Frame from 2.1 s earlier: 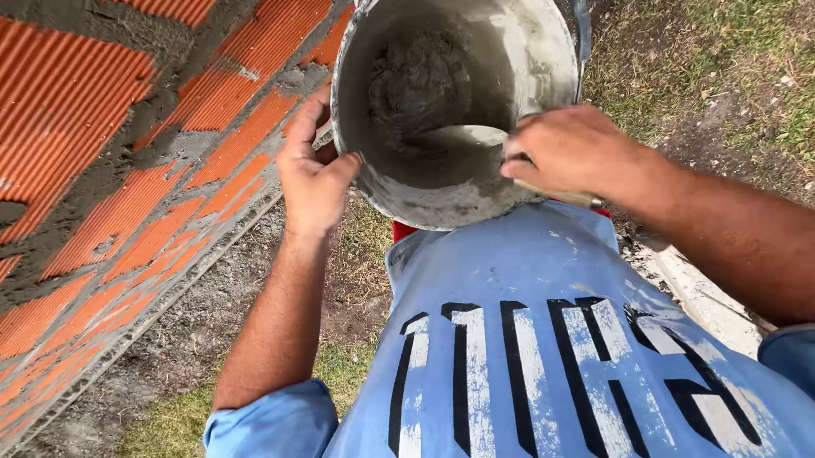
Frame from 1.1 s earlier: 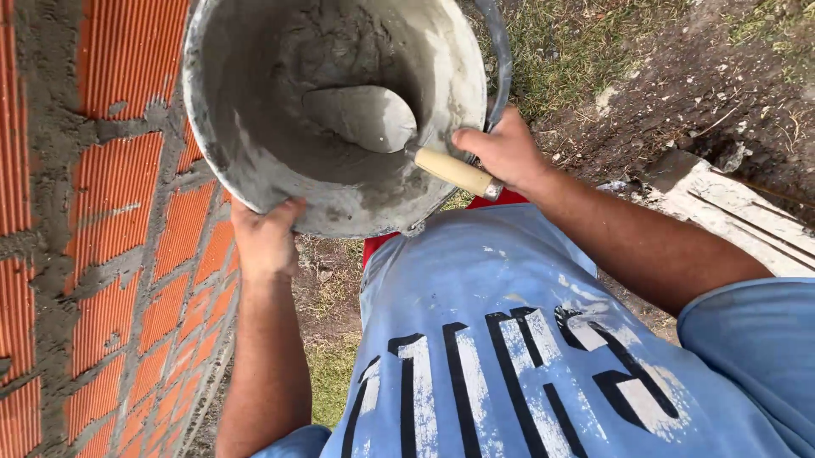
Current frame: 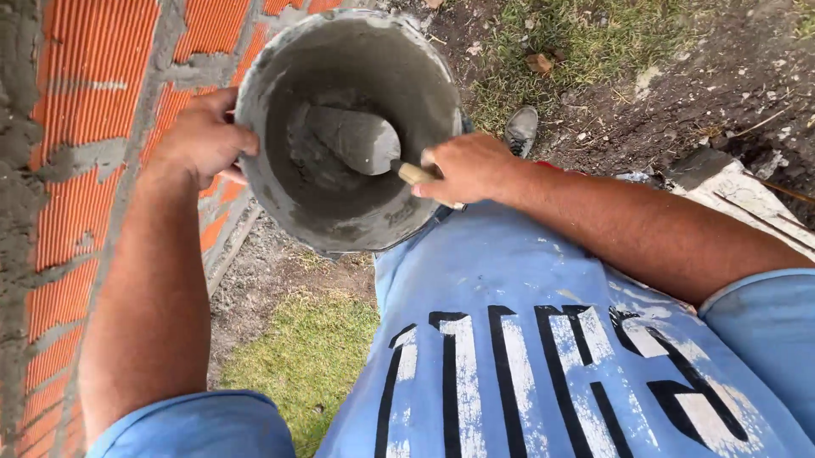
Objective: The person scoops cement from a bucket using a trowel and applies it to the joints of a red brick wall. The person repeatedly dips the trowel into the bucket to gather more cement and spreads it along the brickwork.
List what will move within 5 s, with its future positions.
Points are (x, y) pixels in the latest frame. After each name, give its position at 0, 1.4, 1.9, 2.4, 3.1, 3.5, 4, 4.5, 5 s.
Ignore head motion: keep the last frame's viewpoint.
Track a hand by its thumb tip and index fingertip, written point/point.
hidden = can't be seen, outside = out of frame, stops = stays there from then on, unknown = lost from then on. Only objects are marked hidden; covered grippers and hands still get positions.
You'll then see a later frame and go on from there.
grey cement bucket: (350, 131) (409, 162) (406, 160) (402, 159) (402, 156) (407, 153) (403, 159) (399, 165) (385, 144)
trowel with wooden handle: (385, 153) (378, 193) (416, 110) (440, 121) (446, 131) (429, 113) (431, 133) (443, 142) (437, 124)
left hand: (250, 155)/(264, 104) (370, 112)/(358, 119) unknown
right hand: (413, 194)/(438, 178) (436, 183)/(416, 179) (443, 139)/(446, 123) (461, 156)/(472, 141) (465, 162)/(470, 145) (461, 156)/(470, 140) (463, 173)/(476, 159) (467, 169)/(479, 156) (461, 157)/(471, 139)

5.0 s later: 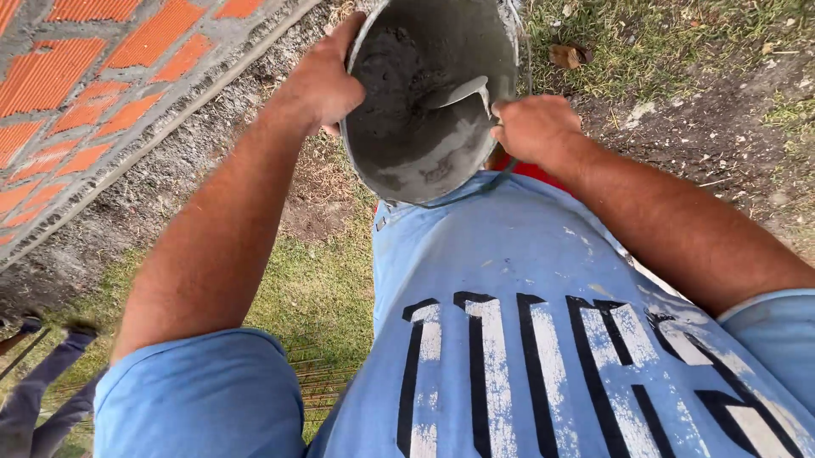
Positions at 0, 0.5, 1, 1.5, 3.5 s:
grey cement bucket: (433, 92) (494, 17) outside outside outside
trowel with wooden handle: (479, 87) outside outside outside hidden
left hand: (356, 99)/(361, 11) (389, 56)/outside (403, 38)/outside (382, 60)/outside outside
right hand: (492, 133)/(505, 117) (582, 58)/(594, 14) (626, 53)/(639, 6) (632, 32)/outside unknown

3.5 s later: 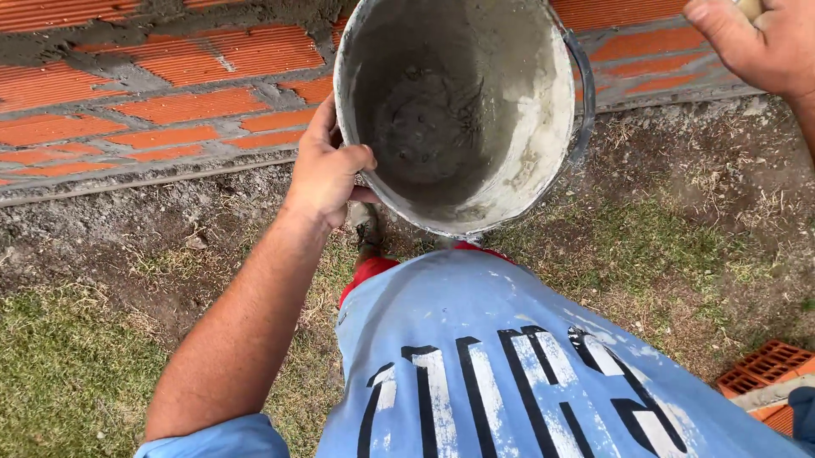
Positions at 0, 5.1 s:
grey cement bucket: (455, 104) (434, 127)
left hand: (369, 164)/(356, 92) (357, 200)/(339, 148)

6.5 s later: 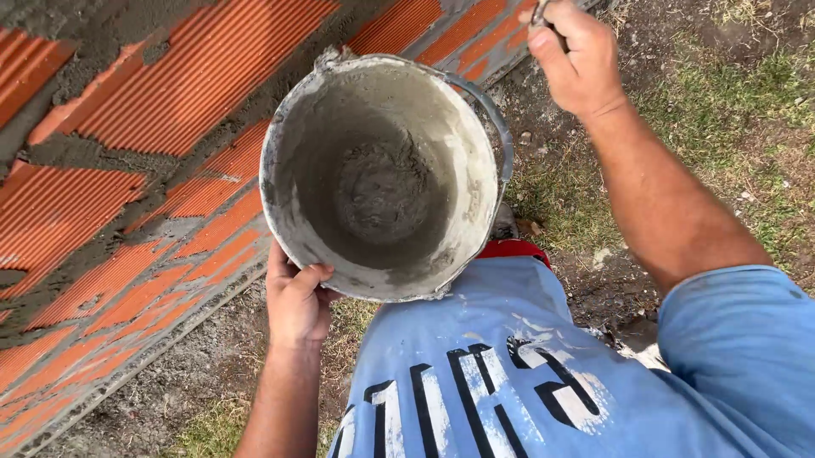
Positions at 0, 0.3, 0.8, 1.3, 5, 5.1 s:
grey cement bucket: (379, 178) (448, 165) (521, 167) (534, 155) (331, 207) (327, 206)
trowel with wooden handle: (541, 15) (564, 136) (600, 121) (607, 88) hidden outside
left hand: (328, 276)/(300, 229) (370, 253)/(341, 184) (454, 243)/(416, 169) (465, 235)/(431, 156) (315, 302)/(283, 280) (306, 302)/(276, 278)
right hand: (535, 36)/(526, 26) (590, 179)/(614, 153) (597, 180)/(618, 148) (616, 136)/(638, 105) outside outside

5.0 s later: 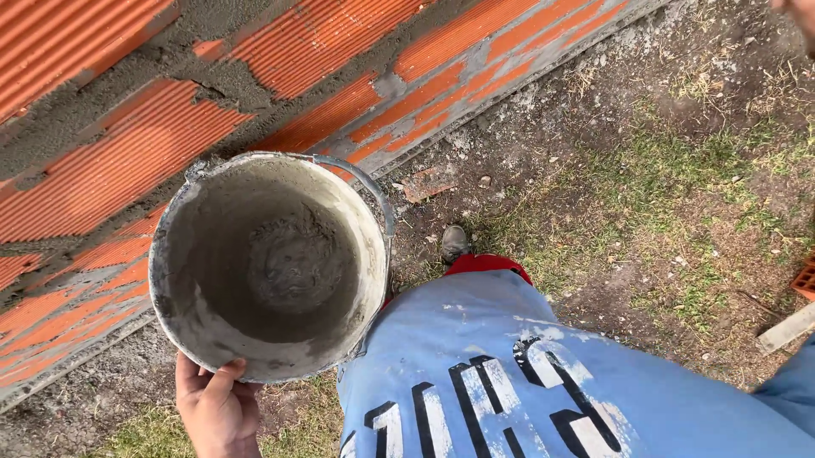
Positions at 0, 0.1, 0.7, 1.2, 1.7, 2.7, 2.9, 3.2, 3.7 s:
grey cement bucket: (269, 267) (265, 264) (241, 289) (218, 298) (227, 312) (322, 316) (331, 326) (301, 350) (286, 376)
trowel with wooden handle: hidden (666, 43) (435, 130) (418, 141) (412, 132) (528, 274) (526, 304) (454, 306) (410, 297)
left hand: (240, 364)/(210, 340) (232, 361)/(204, 337) (180, 374)/(163, 334) (165, 385)/(137, 342) (177, 403)/(153, 369) (235, 403)/(214, 329) (230, 375)/(219, 302) (207, 366)/(207, 287) (234, 367)/(239, 289)
right hand: (716, 5)/(722, 26) (663, 27)/(657, 51) (436, 52)/(433, 74) (416, 106)/(415, 134) (382, 73)/(386, 101) (578, 305)/(556, 319) (541, 387)/(519, 353) (453, 377)/(465, 342) (401, 357)/(426, 325)

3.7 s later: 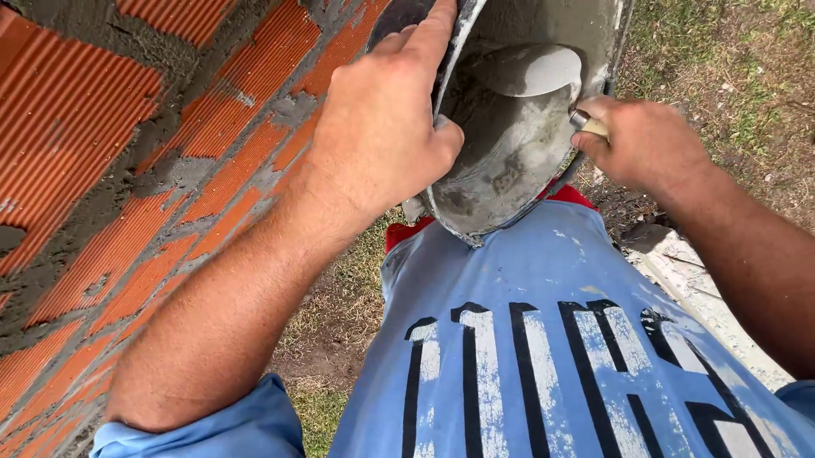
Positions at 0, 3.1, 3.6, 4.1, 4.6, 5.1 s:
grey cement bucket: (522, 104) (440, 89) (333, 210) (241, 303) (228, 295) (233, 307)
trowel with wooden handle: (563, 74) hidden outside outside (263, 23) (412, 10)
left hand: (441, 134)/outside (417, 192)/(366, 165) (317, 301)/(287, 276) (215, 387)/(188, 363) (195, 385)/(165, 359) (206, 394)/(178, 370)
right hand: (571, 143)/(582, 109) outside outside outside (291, 46)/(294, 69) outside

